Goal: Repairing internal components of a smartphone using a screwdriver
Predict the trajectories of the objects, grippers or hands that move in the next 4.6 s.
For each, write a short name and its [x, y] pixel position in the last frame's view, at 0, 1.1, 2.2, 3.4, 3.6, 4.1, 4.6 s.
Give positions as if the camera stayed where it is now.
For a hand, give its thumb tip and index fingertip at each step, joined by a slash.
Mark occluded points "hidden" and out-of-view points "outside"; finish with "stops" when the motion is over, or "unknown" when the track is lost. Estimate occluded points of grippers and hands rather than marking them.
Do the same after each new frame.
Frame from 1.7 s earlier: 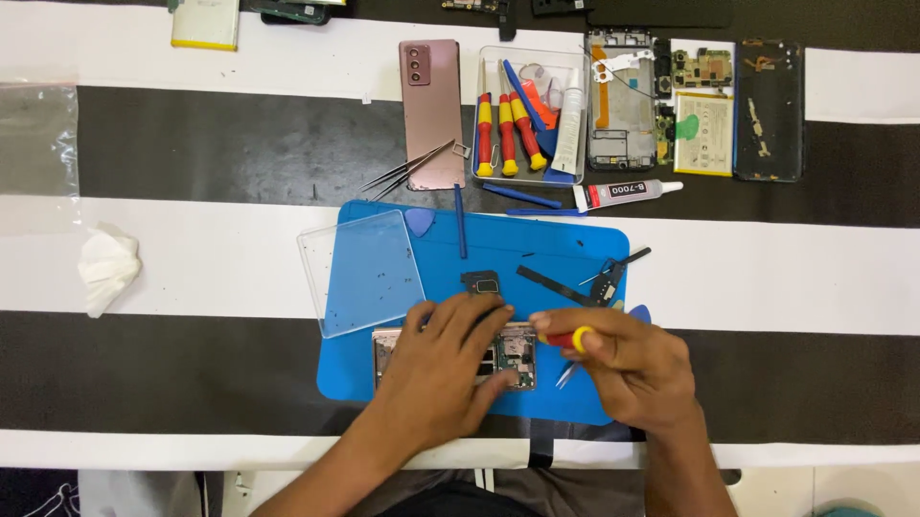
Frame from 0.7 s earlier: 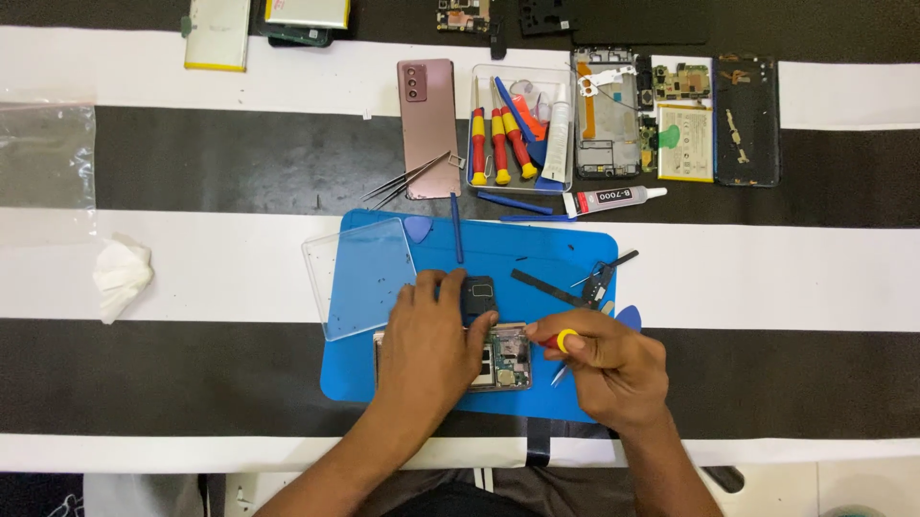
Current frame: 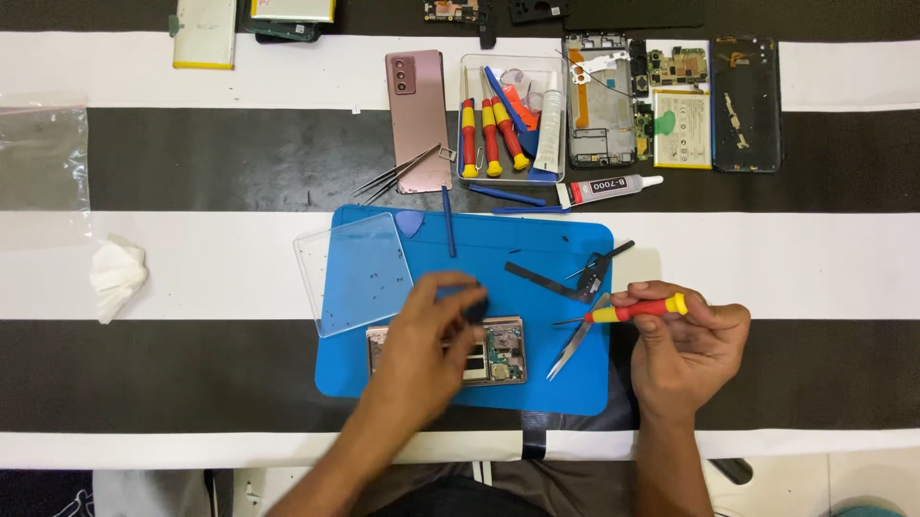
red and yellow screwdriver: [630, 312] [615, 319] [580, 315] [418, 251] [418, 250] [430, 247] [608, 332]
black phone speaker module: [469, 306] [508, 356] stops
left hand: [481, 333]/[485, 292] [516, 387]/[509, 324] [516, 384]/[512, 345] stops
right hand: [645, 314]/[691, 306] [631, 322]/[675, 313] [592, 322]/[639, 310] [418, 255]/[441, 237] [417, 253]/[445, 240] [432, 250]/[459, 227] [632, 334]/[691, 334]

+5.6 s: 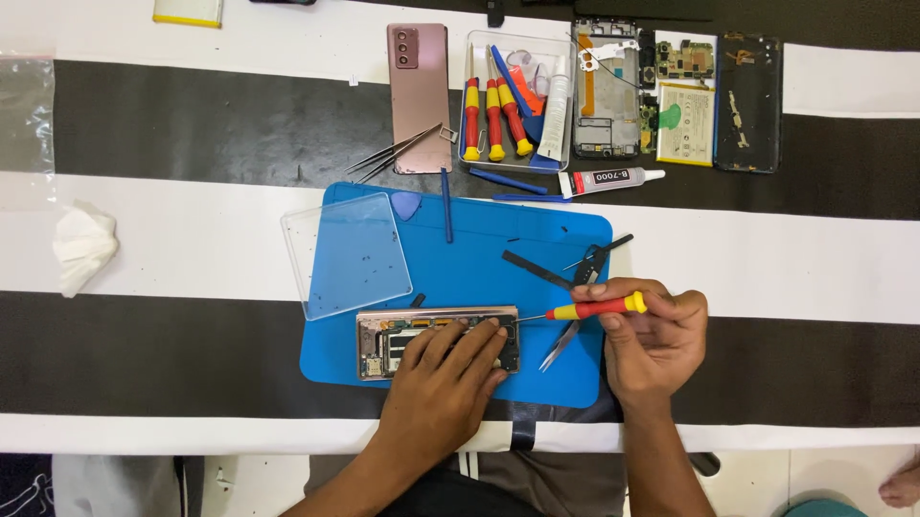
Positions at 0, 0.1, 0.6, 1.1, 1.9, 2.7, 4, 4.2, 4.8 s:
red and yellow screwdriver: [589, 309] [589, 309] [589, 308] [588, 311] [590, 313] [589, 314] [587, 311] [587, 314] [547, 318]
right hand: [611, 315]/[648, 311] [610, 314]/[646, 311] [611, 314]/[646, 306] [612, 317]/[648, 311] [612, 319]/[649, 316] [611, 322]/[649, 316] [609, 315]/[647, 312] [606, 317]/[646, 315] [563, 323]/[569, 310]

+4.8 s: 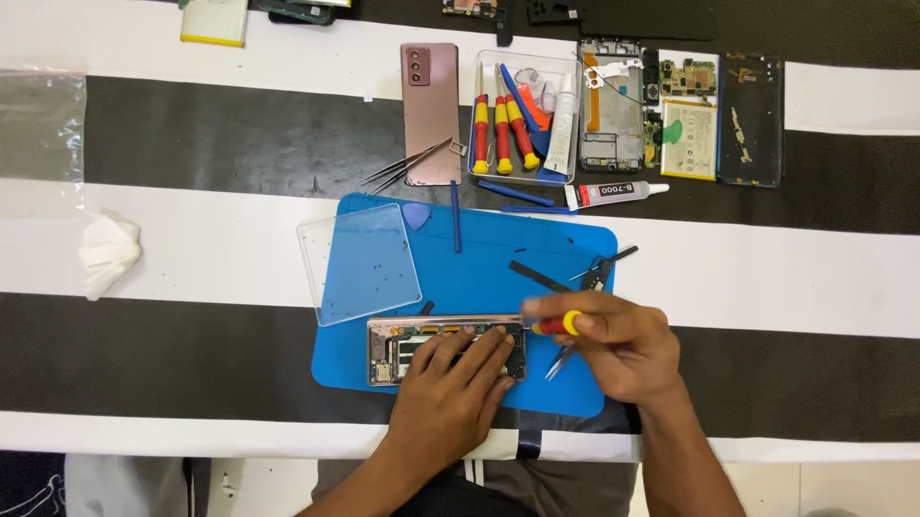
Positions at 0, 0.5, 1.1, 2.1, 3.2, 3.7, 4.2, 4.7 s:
red and yellow screwdriver: [552, 326] [550, 328] [549, 327] [557, 292] [562, 291] [555, 290] [556, 297] [561, 289]
opened pink smartphone: [446, 350] [445, 351] [446, 349] [447, 305] stops
black phone speaker module: [512, 352] [513, 354] [505, 352] [506, 322] stops
left hand: [512, 379]/[512, 339] [511, 378]/[512, 338] [498, 388]/[507, 333] [502, 351]/[507, 314] stops
right hand: [568, 332]/[573, 319] [538, 357]/[573, 325] [562, 338]/[568, 326] [555, 307]/[575, 290] [560, 307]/[577, 286] [553, 296]/[560, 292] [562, 298]/[568, 308] [563, 282]/[569, 287]

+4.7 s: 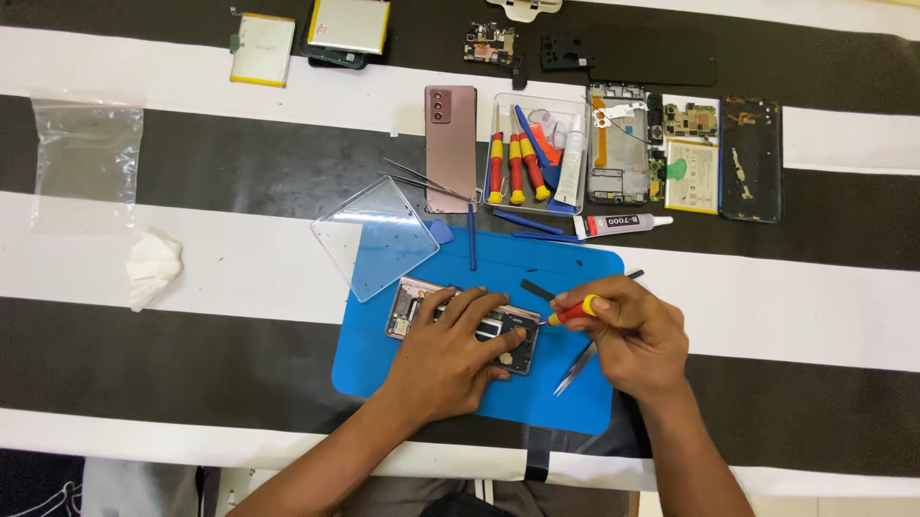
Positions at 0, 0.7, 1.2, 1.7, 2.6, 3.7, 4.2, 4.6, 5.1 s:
red and yellow screwdriver: [571, 313] [557, 319] [571, 314] [436, 211] [482, 204] [612, 327] [609, 326] stops
opened pink smartphone: [463, 326] [464, 326] [463, 325] [462, 327] [462, 326] [459, 359] stops
right hand: [573, 307]/[578, 311] [552, 326]/[557, 324] [564, 314]/[585, 311] [435, 213]/[454, 200] [492, 208]/[523, 196] [631, 315]/[673, 327] [621, 320]/[662, 326] stops

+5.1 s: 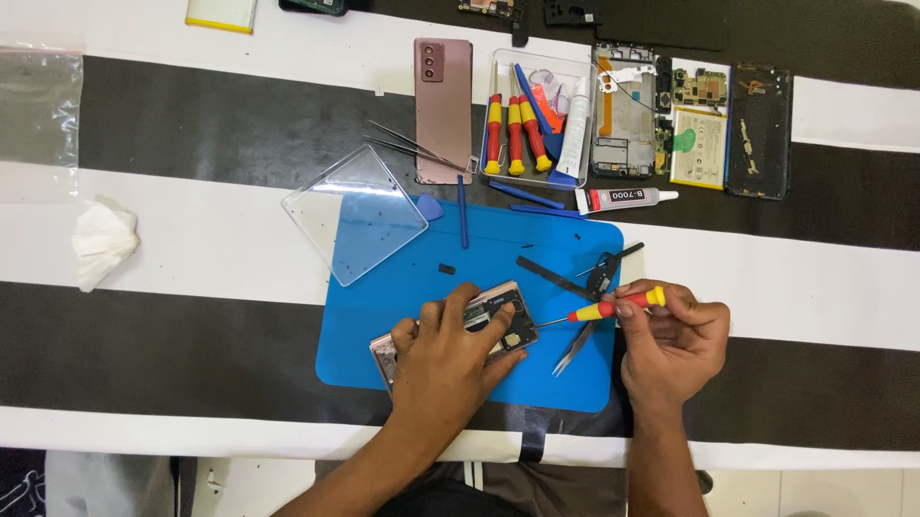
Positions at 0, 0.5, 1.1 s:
right hand: [622, 303]/[667, 308] [620, 305]/[665, 308] [625, 288]/[652, 280]

